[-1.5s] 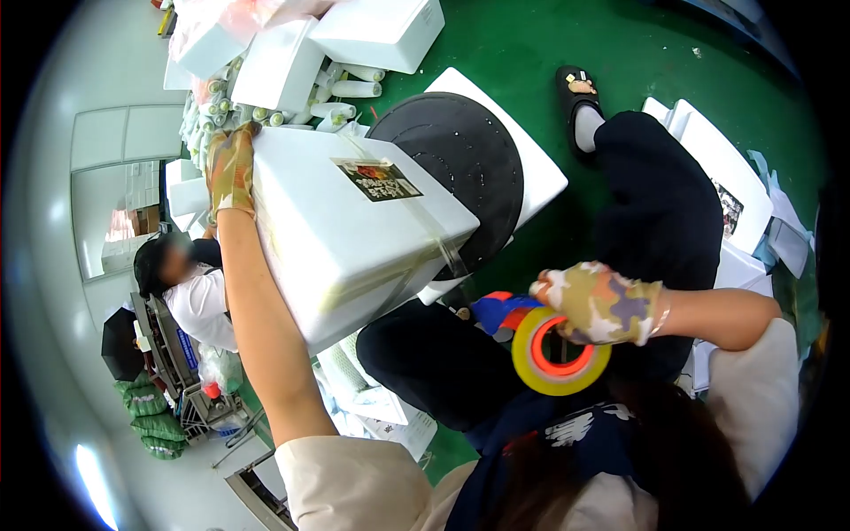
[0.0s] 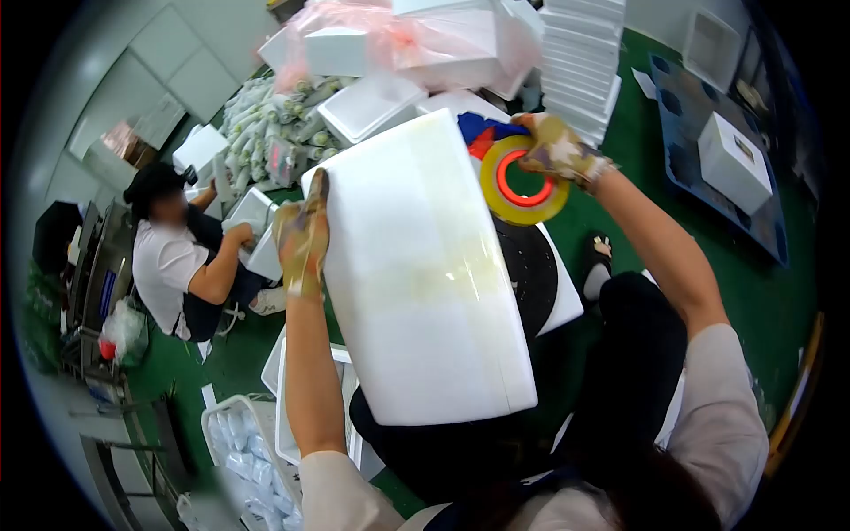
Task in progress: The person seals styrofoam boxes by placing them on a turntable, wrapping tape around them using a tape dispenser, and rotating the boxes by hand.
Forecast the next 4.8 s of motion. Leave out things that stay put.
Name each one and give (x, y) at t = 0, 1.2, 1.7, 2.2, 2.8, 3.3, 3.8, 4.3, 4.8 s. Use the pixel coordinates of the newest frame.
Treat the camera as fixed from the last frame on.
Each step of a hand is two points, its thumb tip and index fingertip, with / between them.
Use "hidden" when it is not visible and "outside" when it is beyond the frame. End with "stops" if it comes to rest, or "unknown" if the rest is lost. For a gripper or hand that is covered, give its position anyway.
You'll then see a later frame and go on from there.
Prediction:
tape dispenser with yellow tape roll: (518, 173) (644, 363) (625, 311) (622, 324) (561, 350) (609, 324) (565, 204) (672, 297) (802, 202)
white styrofoam box with labeled lid: (422, 272) (519, 274) (435, 246) (516, 237) (483, 229) (485, 218) (448, 218) (584, 204) (755, 141)
round black turntable: (515, 272) (500, 325) (464, 294) (496, 311) (478, 296) stops
left hand: (321, 184)/(318, 218) (585, 202)/(576, 182) (353, 185)/(346, 179) (573, 227)/(566, 190) (534, 163)/(502, 143) (583, 279)/(580, 273) (343, 297)/(345, 288) (538, 118)/(532, 112) (706, 127)/(703, 121)
right hand: (522, 160)/(510, 125) (653, 359)/(646, 334) (633, 305)/(625, 275) (633, 320)/(627, 291) (573, 338)/(559, 306) (615, 319)/(611, 289) (543, 207)/(542, 195) (672, 271)/(661, 258) (801, 206)/(797, 196)

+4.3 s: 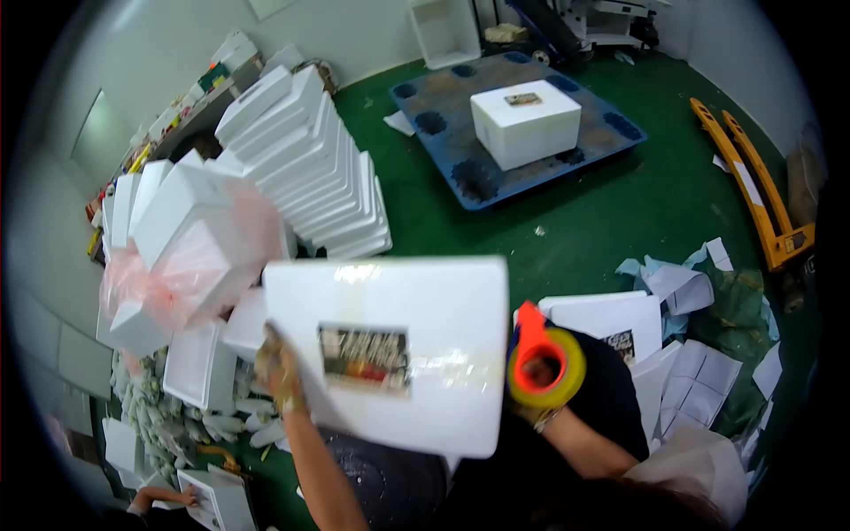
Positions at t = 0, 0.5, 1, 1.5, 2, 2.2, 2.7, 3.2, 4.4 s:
tape dispenser with yellow tape roll: (543, 361) (622, 93) (565, 302) outside (314, 523) (392, 474) (667, 328) (711, 391) (355, 460)
white styrofoam box with labeled lid: (392, 352) (529, 87) stops
white styrofoam box of vegetables: outside outside outside outside outside (335, 495) (363, 481) (363, 481) (381, 516)
white styrofoam lid with label: (604, 339) (604, 339) (604, 339) (604, 339) (604, 339) (604, 339) (604, 339) (650, 397) (325, 501)
left hand: (276, 340)/(271, 333) (427, 194)/(425, 180) unknown
right hand: (523, 342)/(504, 335) (624, 99)/(610, 93) (569, 288)/(540, 304) outside (326, 521)/(307, 514) (407, 469)/(385, 460) (676, 332)/(668, 334) (712, 396)/(706, 393) (352, 466)/(366, 445)

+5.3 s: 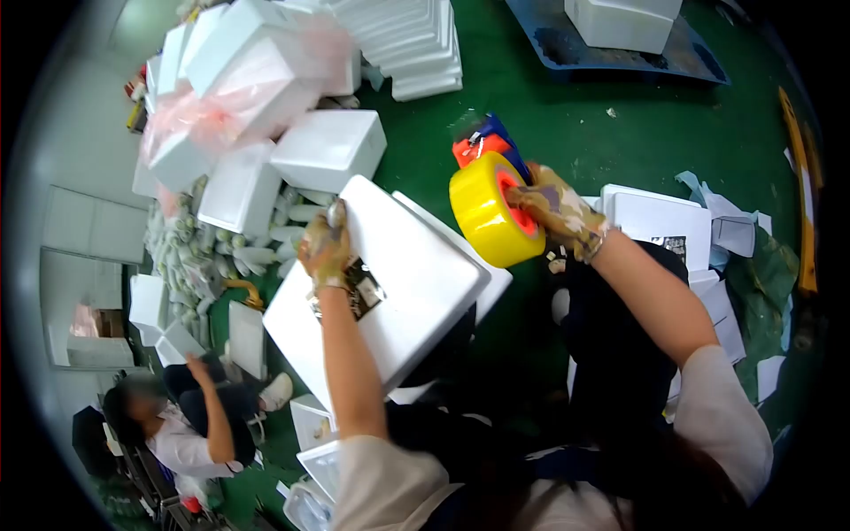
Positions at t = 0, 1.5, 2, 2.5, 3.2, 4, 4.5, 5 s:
tape dispenser with yellow tape roll: (494, 199) (524, 188) (386, 160) (424, 168) (445, 226) (560, 285) (565, 305) (554, 409)
white styrofoam box of vegetables: (392, 319) (388, 299) (378, 292) (384, 285) (373, 296) (360, 313) (364, 318) (382, 320)
white styrofoam lid with label: (372, 292) (373, 287) (365, 276) (369, 276) (347, 296) (334, 316) (337, 325) (359, 328)
round black turntable: (445, 342) (445, 342) hidden hidden (459, 303) (443, 320) (432, 295) (424, 289)
left hand: (342, 200)/(328, 214) (324, 210)/(308, 232) (329, 194)/(318, 190) (345, 189)/(339, 189) (312, 252)/(282, 229) (433, 266)/(374, 229) (297, 208)/(291, 206) (281, 234)/(281, 245)
right hand: (497, 194)/(495, 177) (529, 175)/(504, 146) (388, 150)/(364, 133) (430, 155)/(398, 137) (463, 219)/(450, 182) (576, 273)/(547, 237) (585, 293)/(560, 251) (548, 388)/(551, 378)

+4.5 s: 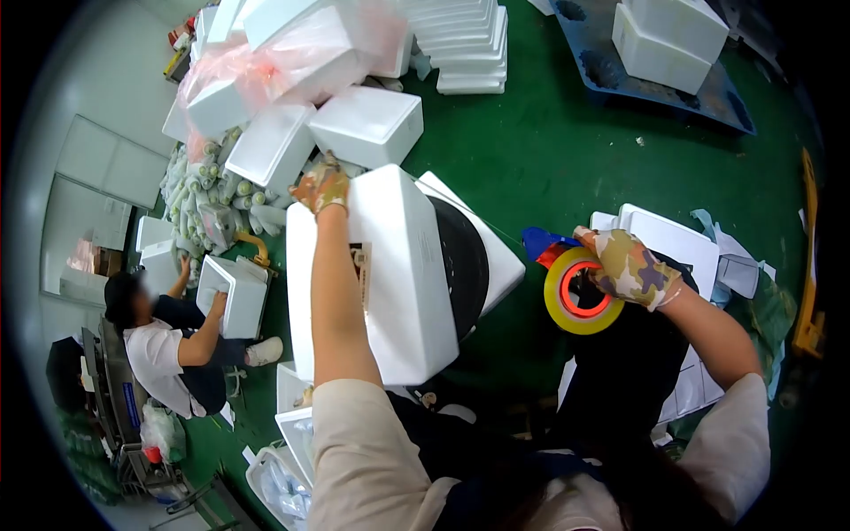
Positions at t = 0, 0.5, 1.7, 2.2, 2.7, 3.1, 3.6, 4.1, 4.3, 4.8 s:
tape dispenser with yellow tape roll: (578, 284) (553, 391) (529, 235) (444, 219) (465, 206) (414, 177) (435, 209) (438, 217) (430, 189) (450, 199)
white styrofoam box of vegetables: (379, 276) (398, 279) (394, 296) (370, 290) (378, 296) (379, 292) (376, 286) (376, 291) (332, 321) (328, 330)
white styrofoam lid with label: (352, 276) (374, 282) (380, 281) (363, 284) (371, 285) (370, 283) (370, 281) (366, 280) (283, 258) (261, 282)
round black turntable: (449, 265) (452, 250) hidden (400, 276) (400, 276) (400, 276) (400, 276) (411, 306) (416, 318) (427, 346)
left hand: (336, 160)/(329, 159) (314, 181)/(311, 194) (282, 212)/(287, 224) (347, 392)/(336, 369) (409, 380)/(421, 365) (466, 359)/(448, 341) (381, 373)/(395, 353) (372, 374)/(384, 351) (312, 394)/(337, 381) (408, 308)/(394, 195)
right hand: (597, 275)/(579, 232) (550, 367)/(553, 359) (557, 223)/(513, 176) (463, 225)/(431, 190) (483, 204)/(458, 174) (432, 168)/(393, 154) (454, 203)/(420, 184) (453, 205)/(421, 187) (434, 181)/(401, 166) (443, 195)/(417, 186)

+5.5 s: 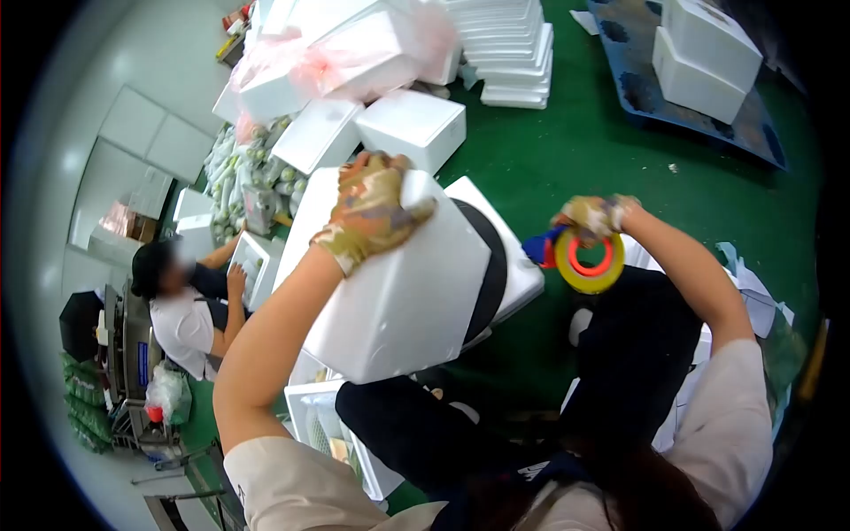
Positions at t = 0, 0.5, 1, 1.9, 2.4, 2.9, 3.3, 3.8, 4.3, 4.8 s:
tape dispenser with yellow tape roll: (583, 256) (466, 163) (441, 195) (555, 217) (524, 178) (570, 249) (544, 313) (503, 356) (553, 233) (382, 161)
white styrofoam box of vegetables: (392, 279) (387, 247) (370, 284) (391, 267) (374, 213) (366, 226) (352, 274) (356, 266) (342, 249) (344, 237)
white styrofoam lid with label: hidden hidden hidden hidden (404, 259) (405, 229) (390, 224) hidden hidden hidden
round black turntable: (475, 272) (463, 208) (486, 243) (483, 254) (442, 282) (443, 274) (438, 273) (436, 271) (426, 284) (426, 284)
left hand: (428, 206)/(406, 172) (411, 207)/(407, 179) (356, 177)/(366, 184) (426, 175)/(404, 154) (301, 161)/(284, 157) (371, 131)/(349, 125) (300, 159)/(291, 166) (322, 124)/(316, 113) (353, 367)/(341, 361) (338, 320)/(333, 311)
right hand: (587, 248)/(557, 231) (475, 152)/(461, 136) (438, 182)/(422, 173) (562, 204)/(526, 181) (541, 170)/(513, 143) (584, 232)/(555, 199) (554, 294)/(523, 272) (506, 344)/(463, 320) (572, 221)/(549, 186) (400, 140)/(362, 131)

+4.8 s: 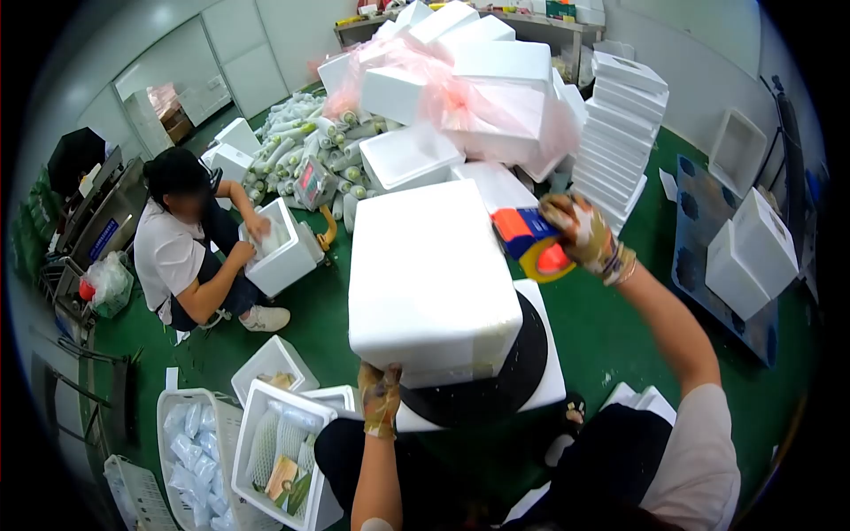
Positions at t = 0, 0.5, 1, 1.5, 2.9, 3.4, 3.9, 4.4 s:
tape dispenser with yellow tape roll: (537, 244) (542, 249) (515, 287) (623, 438) (572, 422) (555, 449) (544, 256) (669, 322)
white styrofoam box of vegetables: (432, 283) (428, 314) (469, 329) (492, 344) (501, 323) (495, 324) (444, 320) (577, 274)
white styrofoam lid with label: hidden hidden hidden hidden (528, 371) (515, 376) (481, 361) (573, 313)
round black turntable: (478, 365) (478, 365) (478, 365) hidden (557, 356) (587, 330) stops
left hand: (391, 361)/(381, 347) (349, 271)/(340, 264) (502, 455)/(548, 400) (587, 358)/(590, 325) (556, 347)/(565, 312) (587, 376)/(595, 366) (391, 418)/(382, 414) (486, 276)/(470, 265)
right hand: (557, 235)/(541, 209) (555, 241)/(552, 208) (525, 287)/(518, 253) (631, 437)/(626, 408) (580, 408)/(569, 381) (562, 440)/(550, 417) (527, 275)/(524, 250) (654, 296)/(650, 287)

